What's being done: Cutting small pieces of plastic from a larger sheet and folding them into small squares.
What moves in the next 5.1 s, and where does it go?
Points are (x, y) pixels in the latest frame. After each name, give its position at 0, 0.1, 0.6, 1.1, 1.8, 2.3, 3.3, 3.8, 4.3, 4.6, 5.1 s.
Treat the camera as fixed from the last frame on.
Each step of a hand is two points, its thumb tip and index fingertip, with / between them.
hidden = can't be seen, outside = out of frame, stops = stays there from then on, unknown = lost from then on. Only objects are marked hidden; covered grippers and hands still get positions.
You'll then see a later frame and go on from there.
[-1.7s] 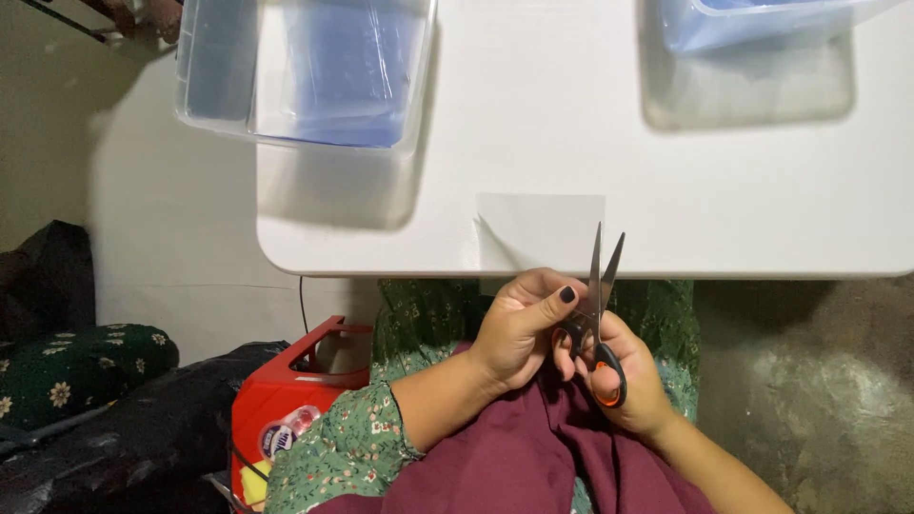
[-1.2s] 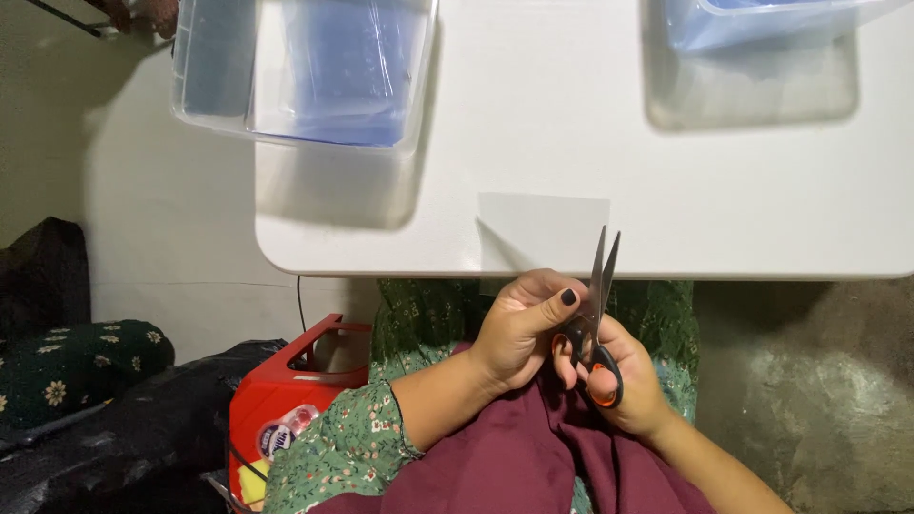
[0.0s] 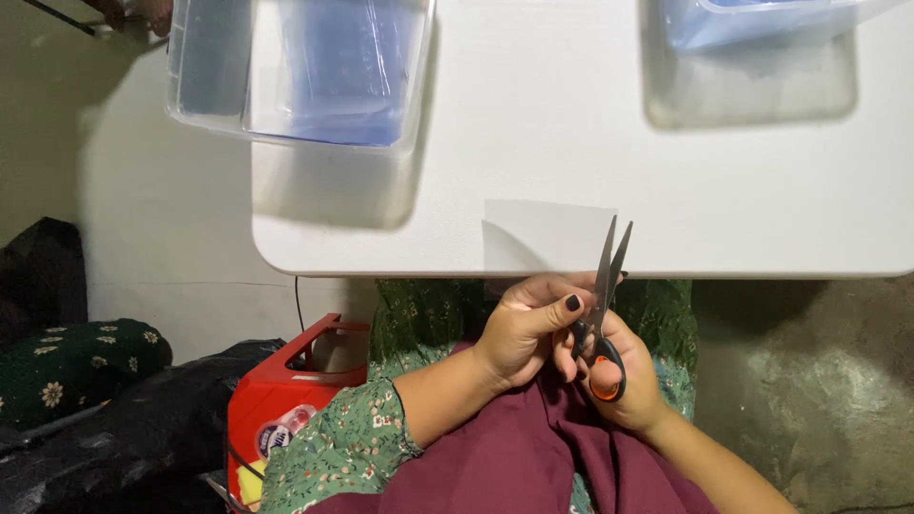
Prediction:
scissors with black and orange handles: (598, 314) (598, 314) (608, 312) (606, 312) (614, 310) (622, 313) (589, 325) (583, 322) stops
clear plastic piece: (547, 250) (547, 250) (550, 255) (549, 256) (553, 257) (560, 256) (528, 303) stops
left hand: (577, 303)/(586, 305) (577, 304)/(585, 306) (579, 310)/(585, 313) (580, 311)/(588, 314) (581, 315)/(590, 317) (578, 323)/(601, 287) (570, 276)/(557, 282) (562, 278)/(551, 288) stops
right hand: (607, 372)/(565, 335) (605, 374)/(560, 330) (619, 375)/(574, 298) (613, 374)/(569, 299) (607, 369)/(574, 301) (625, 378)/(581, 299) (610, 386)/(559, 343) (602, 386)/(552, 334) (600, 385)/(555, 346) (598, 387)/(556, 346) (594, 388)/(563, 352)

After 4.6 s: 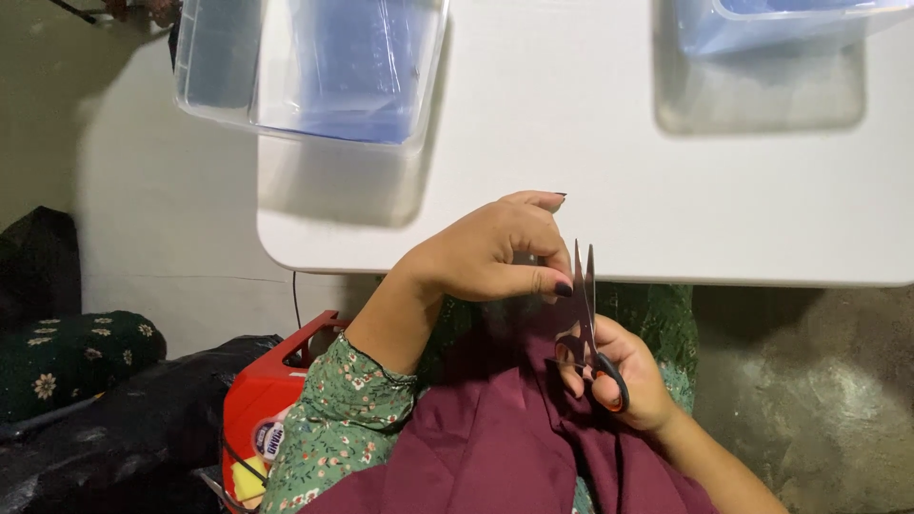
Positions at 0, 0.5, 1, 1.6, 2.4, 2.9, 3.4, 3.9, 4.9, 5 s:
scissors with black and orange handles: (588, 327) (587, 327) (586, 329) (587, 322) (739, 213) (741, 193) (739, 181) stops
clear plastic piece: (531, 307) (532, 307) (532, 308) (530, 309) (557, 288) (552, 271) (560, 264) (574, 227) stops
clear glossy plastic square: hidden hidden hidden hidden hidden hidden hidden (572, 181) (536, 89) (536, 89)
left hand: (570, 281)/(555, 293) (568, 282)/(559, 290) (569, 282)/(557, 292) (566, 285)/(560, 293) (567, 246)/(572, 258) (541, 234)/(580, 205) (551, 232)/(586, 199) (572, 249)/(575, 196) (570, 290)/(572, 222) (569, 287)/(570, 221)
right hand: (606, 389)/(562, 348) (601, 390)/(569, 354) (601, 389)/(570, 360) (600, 382)/(570, 351) (746, 251)/(768, 236) (766, 231)/(787, 210) (707, 234)/(705, 210) (641, 193)/(670, 170) (667, 193)/(688, 186) (664, 197)/(690, 176)

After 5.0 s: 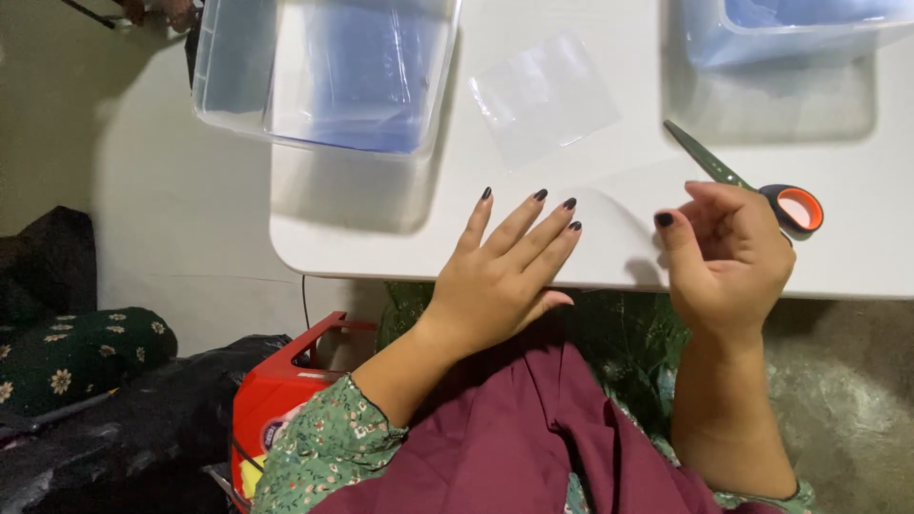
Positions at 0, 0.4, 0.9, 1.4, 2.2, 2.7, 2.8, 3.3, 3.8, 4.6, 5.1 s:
right hand: (669, 209)/(694, 189) (687, 275)/(679, 205) (583, 322)/(591, 212) (575, 321)/(593, 207) (563, 322)/(586, 212) (559, 319)/(584, 214) (558, 320)/(583, 214) (556, 320)/(581, 216) (551, 312)/(579, 216) (547, 310)/(578, 214) (558, 315)/(584, 224)

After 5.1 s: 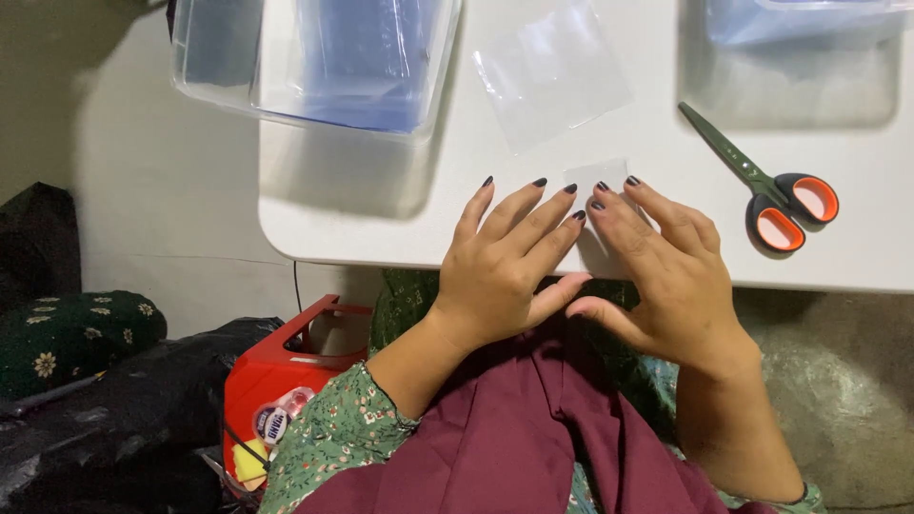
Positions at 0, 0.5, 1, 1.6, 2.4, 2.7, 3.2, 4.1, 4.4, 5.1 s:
left hand: (588, 271)/(575, 223) (577, 267)/(577, 209) (579, 266)/(570, 201) (578, 266)/(570, 204) (574, 258)/(574, 213) (578, 238)/(574, 216) (588, 235)/(582, 206) (608, 235)/(585, 210) stops
right hand: (565, 304)/(595, 210) (564, 283)/(591, 214) (562, 284)/(589, 214) (560, 286)/(587, 214) (558, 287)/(583, 214) (560, 286)/(585, 214) (563, 284)/(589, 215) (627, 245)/(637, 208) (630, 223)/(633, 191) (637, 259)/(633, 238)

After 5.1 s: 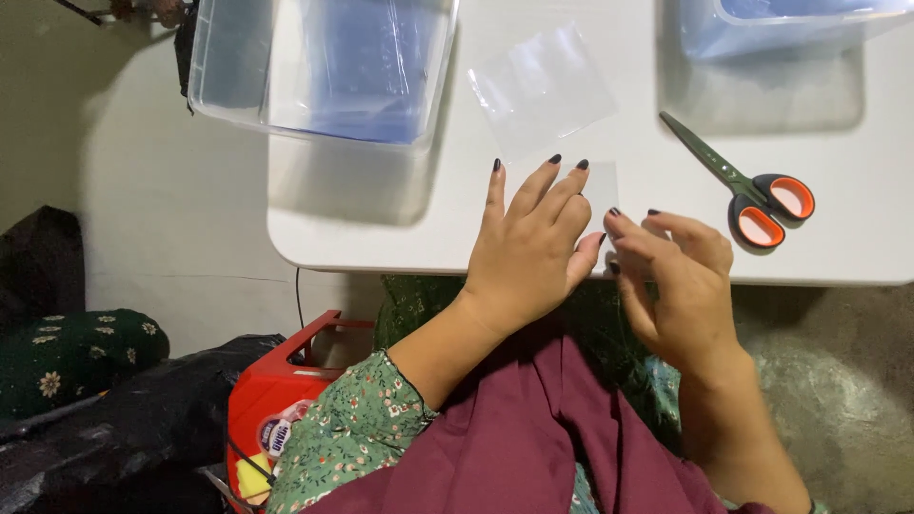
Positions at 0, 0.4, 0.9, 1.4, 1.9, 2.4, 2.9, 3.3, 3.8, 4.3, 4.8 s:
clear plastic piece: (594, 217) (596, 217) (596, 216) (595, 215) (595, 214) (591, 224) (594, 266) (570, 262) (574, 252) stops
left hand: (595, 235)/(578, 214) (594, 235)/(578, 212) (604, 251)/(577, 216) (606, 249)/(577, 216) (606, 249)/(576, 215) (601, 258)/(576, 224) (589, 300)/(598, 286) (578, 256)/(582, 236) (568, 231)/(574, 237) (558, 220)/(561, 223) (557, 219)/(570, 218)
right hand: (626, 259)/(621, 239) (631, 296)/(627, 285) (635, 297)/(637, 279) (654, 236)/(636, 219) (641, 189)/(622, 168) (632, 251)/(621, 239) (606, 277)/(604, 269) (588, 248)/(586, 245) (587, 242)/(581, 244) (601, 243)/(592, 246) (591, 240)/(582, 238)

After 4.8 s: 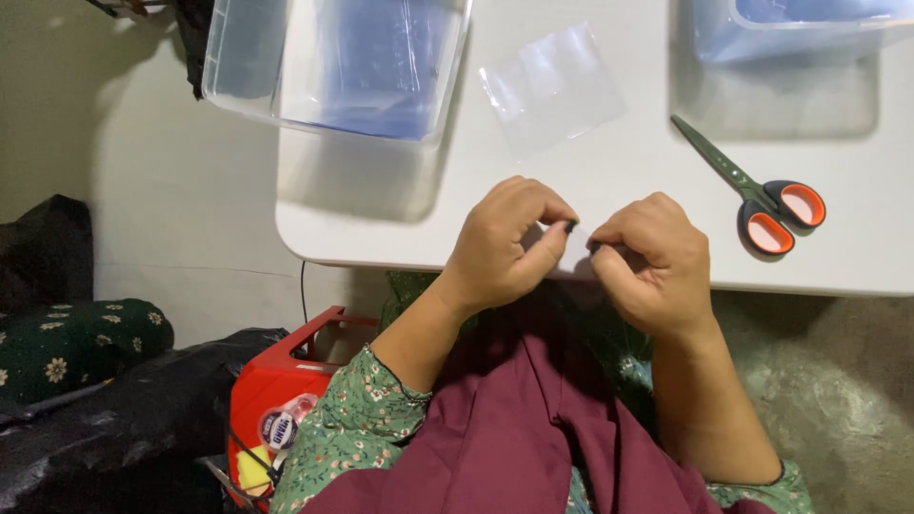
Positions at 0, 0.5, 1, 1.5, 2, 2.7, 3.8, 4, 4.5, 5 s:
scissors with black and orange handles: (751, 190) (751, 190) (751, 190) (751, 190) (751, 190) (751, 190) (646, 322) (607, 337) (607, 325) (608, 324)
clear plastic piece: (576, 251) (572, 242) (579, 254) (560, 243) (573, 209) (542, 183) (547, 160) stops
left hand: (565, 220)/(578, 219) (531, 188)/(543, 192) (578, 227)/(585, 228) (542, 195)/(549, 198) (580, 231)/(576, 182) (561, 213)/(553, 172) (567, 211)/(564, 167) (563, 206)/(563, 166) (569, 209)/(566, 167) (572, 214)/(569, 169)
right hand: (598, 242)/(589, 240) (620, 253)/(614, 259) (597, 238)/(588, 234) (589, 246)/(592, 251) (610, 237)/(600, 239) (667, 224)/(667, 228) (633, 367)/(635, 331) (612, 404)/(601, 342) (632, 401)/(587, 341) (631, 397)/(591, 343)

